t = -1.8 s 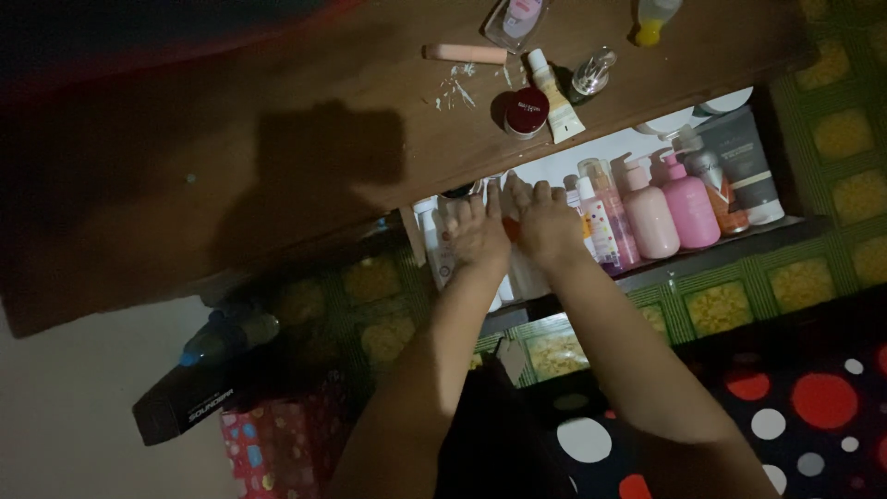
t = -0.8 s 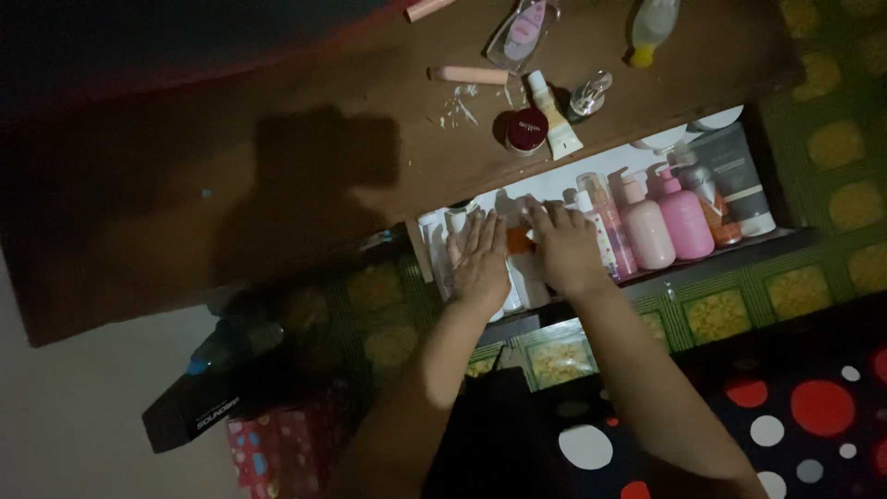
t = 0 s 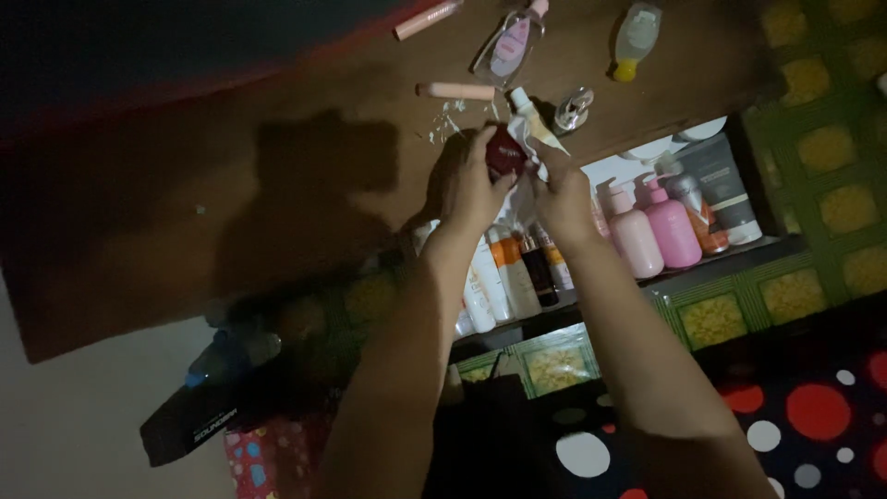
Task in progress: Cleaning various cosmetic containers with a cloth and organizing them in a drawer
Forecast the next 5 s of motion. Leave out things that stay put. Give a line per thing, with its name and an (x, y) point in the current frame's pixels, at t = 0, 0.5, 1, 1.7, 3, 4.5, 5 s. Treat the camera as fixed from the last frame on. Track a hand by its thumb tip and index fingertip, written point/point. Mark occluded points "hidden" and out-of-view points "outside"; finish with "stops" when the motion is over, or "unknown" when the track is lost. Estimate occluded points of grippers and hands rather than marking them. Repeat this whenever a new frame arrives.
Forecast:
small jar with dark red lid: (504, 155) (529, 149) (552, 142) (572, 114) (582, 80) (567, 93) (558, 89)
white cloth: (525, 164) (552, 129) (589, 103) (621, 80) (647, 105) (734, 68) (649, 110)
left hand: (510, 179)/(493, 129) (538, 167)/(531, 114) (545, 187)/(569, 117) (585, 181)/(586, 85) (616, 152)/(610, 56) (605, 164)/(591, 60) (549, 155)/(575, 62)
right hand: (534, 174)/(533, 139) (553, 127)/(547, 120) (598, 72)/(572, 78) (641, 42)/(598, 38) (748, 69)/outside (884, 57)/outside (787, 59)/(641, 55)

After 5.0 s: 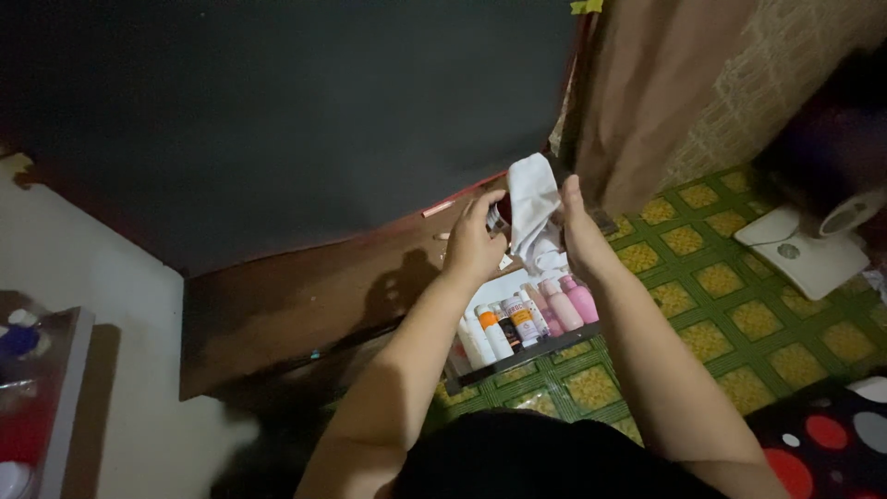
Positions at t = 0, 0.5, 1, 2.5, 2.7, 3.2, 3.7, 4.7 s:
small jar with dark red lid: (502, 212) (519, 222) (519, 227) (533, 207) (531, 212) (543, 214) (539, 210) (539, 208)
white cloth: (534, 208) (537, 229) (542, 243) (545, 215) (536, 207) (558, 229) (553, 224) (549, 222)
left hand: (499, 232)/(500, 193) (528, 239)/(519, 202) (525, 239)/(523, 204) (533, 220)/(527, 195) (529, 212)/(519, 195) (529, 211)/(519, 195) (535, 215)/(522, 202) (540, 222)/(543, 217)
right hand: (568, 183)/(526, 191) (539, 199)/(534, 194) (535, 200)/(534, 209) (562, 185)/(558, 196) (557, 194)/(544, 195) (574, 184)/(550, 196) stops

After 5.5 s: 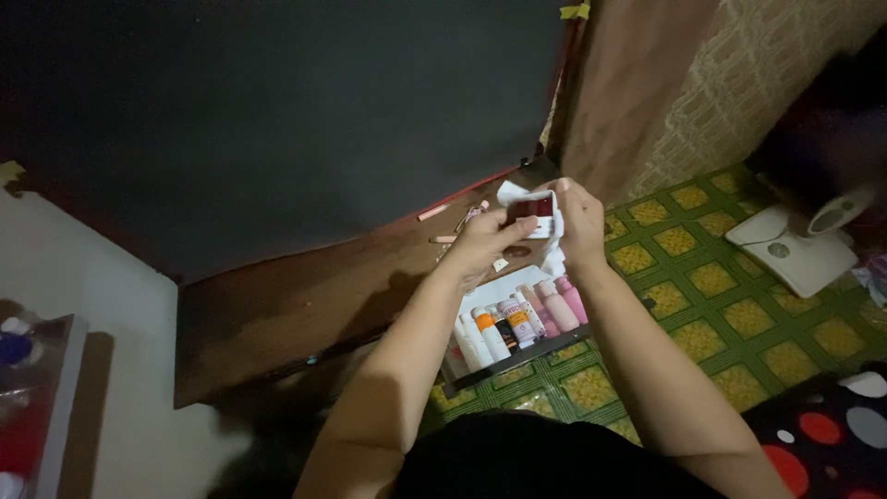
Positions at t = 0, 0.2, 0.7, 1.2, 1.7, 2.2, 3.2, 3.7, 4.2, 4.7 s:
small jar with dark red lid: (534, 216) (534, 211) (529, 206) (511, 224) (512, 208) (516, 192) (540, 189) (518, 199) (513, 213) (525, 197)
white cloth: (552, 231) (549, 233) (559, 203) (529, 194) (528, 212) (531, 218) (549, 234) (547, 230) (538, 223) (541, 233)
left hand: (532, 222)/(535, 223) (523, 211)/(513, 182) (507, 197)/(505, 197) (505, 197)/(494, 197) (504, 198)/(514, 199) (511, 193)/(517, 188) (527, 214)/(518, 178) (529, 218)/(507, 170) (530, 234)/(495, 172) (531, 220)/(508, 179)
right hand: (564, 182)/(537, 196) (566, 180)/(547, 193) (605, 160)/(599, 165) (533, 206)/(544, 183) (539, 189)/(539, 180) (546, 189)/(538, 177) (572, 187)/(556, 170) (543, 199)/(544, 182) (531, 212)/(519, 197) (555, 189)/(539, 174)

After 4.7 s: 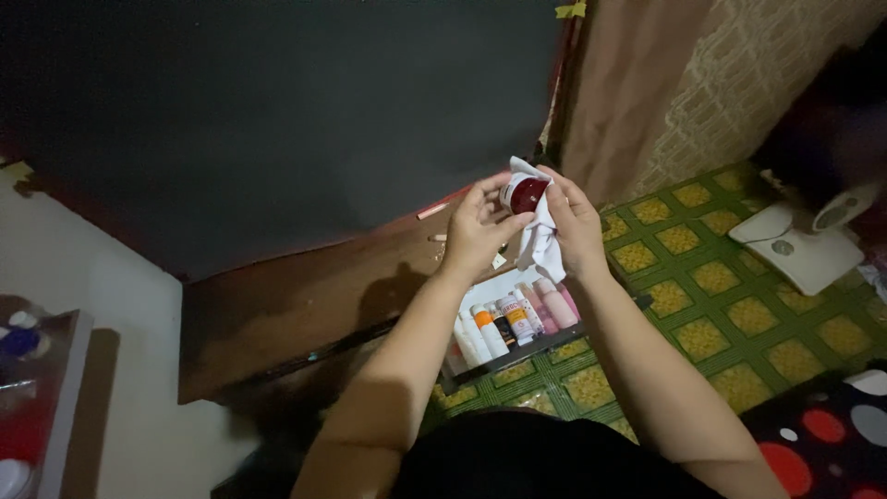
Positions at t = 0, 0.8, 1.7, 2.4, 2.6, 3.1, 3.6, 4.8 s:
small jar with dark red lid: (524, 194) (530, 192) (529, 209) (509, 186) (507, 190) (508, 199) (523, 209) (512, 221)
white cloth: (541, 230) (526, 234) (546, 226) (526, 227) (529, 204) (535, 215) (552, 217) (538, 246)
left hand: (531, 217)/(508, 176) (506, 192)/(513, 187) (519, 200)/(523, 197) (487, 177)/(494, 173) (496, 180)/(506, 178) (502, 192)/(506, 186) (513, 209)/(502, 203) (520, 242)/(503, 208)
right hand: (554, 186)/(538, 172) (556, 190)/(543, 177) (566, 180)/(553, 183) (546, 218)/(526, 186) (549, 210)/(536, 175) (553, 214)/(538, 185) (556, 199)/(551, 190) (534, 223)/(528, 207)

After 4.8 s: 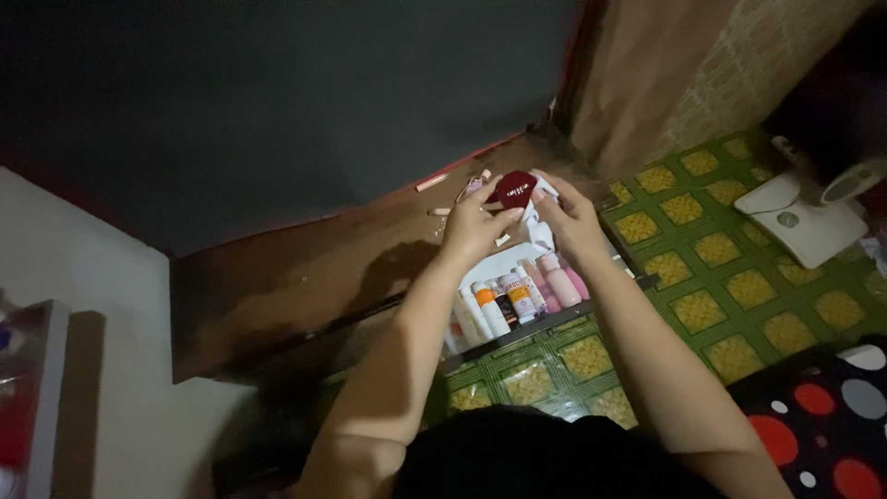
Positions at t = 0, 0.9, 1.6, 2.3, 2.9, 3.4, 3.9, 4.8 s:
small jar with dark red lid: (514, 191) (475, 213) (466, 238) (467, 279) (463, 274) (460, 272) (456, 264) hidden
white cloth: (541, 219) (494, 222) (481, 239) (478, 278) (472, 266) (470, 265) (484, 238) (520, 170)
left hand: (521, 214)/(505, 177) (478, 229)/(468, 198) (467, 244)/(451, 233) (466, 286)/(463, 272) (462, 287)/(448, 265) (459, 290)/(446, 267) (456, 277)/(447, 259) (491, 195)/(496, 149)
right hand: (537, 194)/(532, 176) (485, 206)/(484, 198) (473, 236)/(476, 226) (473, 272)/(474, 263) (466, 270)/(465, 260) (464, 271)/(466, 254) (461, 272)/(461, 247) (530, 187)/(530, 147)

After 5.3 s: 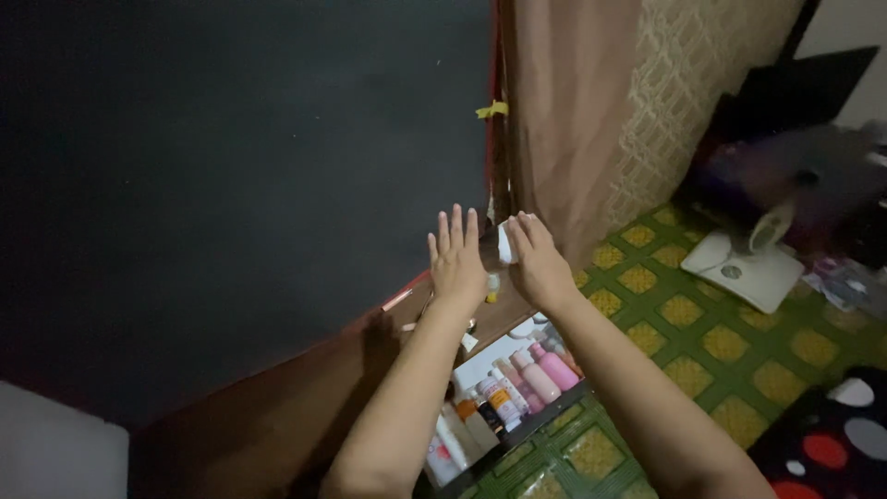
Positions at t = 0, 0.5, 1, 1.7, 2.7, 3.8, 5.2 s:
white cloth: (504, 244) (551, 193) (566, 163) (593, 120) (621, 103) (635, 82) (559, 100)
left hand: (480, 265)/(468, 208) (509, 220)/(503, 161) (525, 188)/(520, 128) (557, 155)/(544, 106) (593, 139)/(572, 95) (616, 112)/(597, 76) (550, 127)/(529, 94)
right hand: (518, 262)/(511, 220) (558, 213)/(555, 166) (576, 184)/(571, 137) (600, 139)/(596, 97) (627, 118)/(619, 79) (639, 88)/(628, 61) (565, 109)/(547, 80)

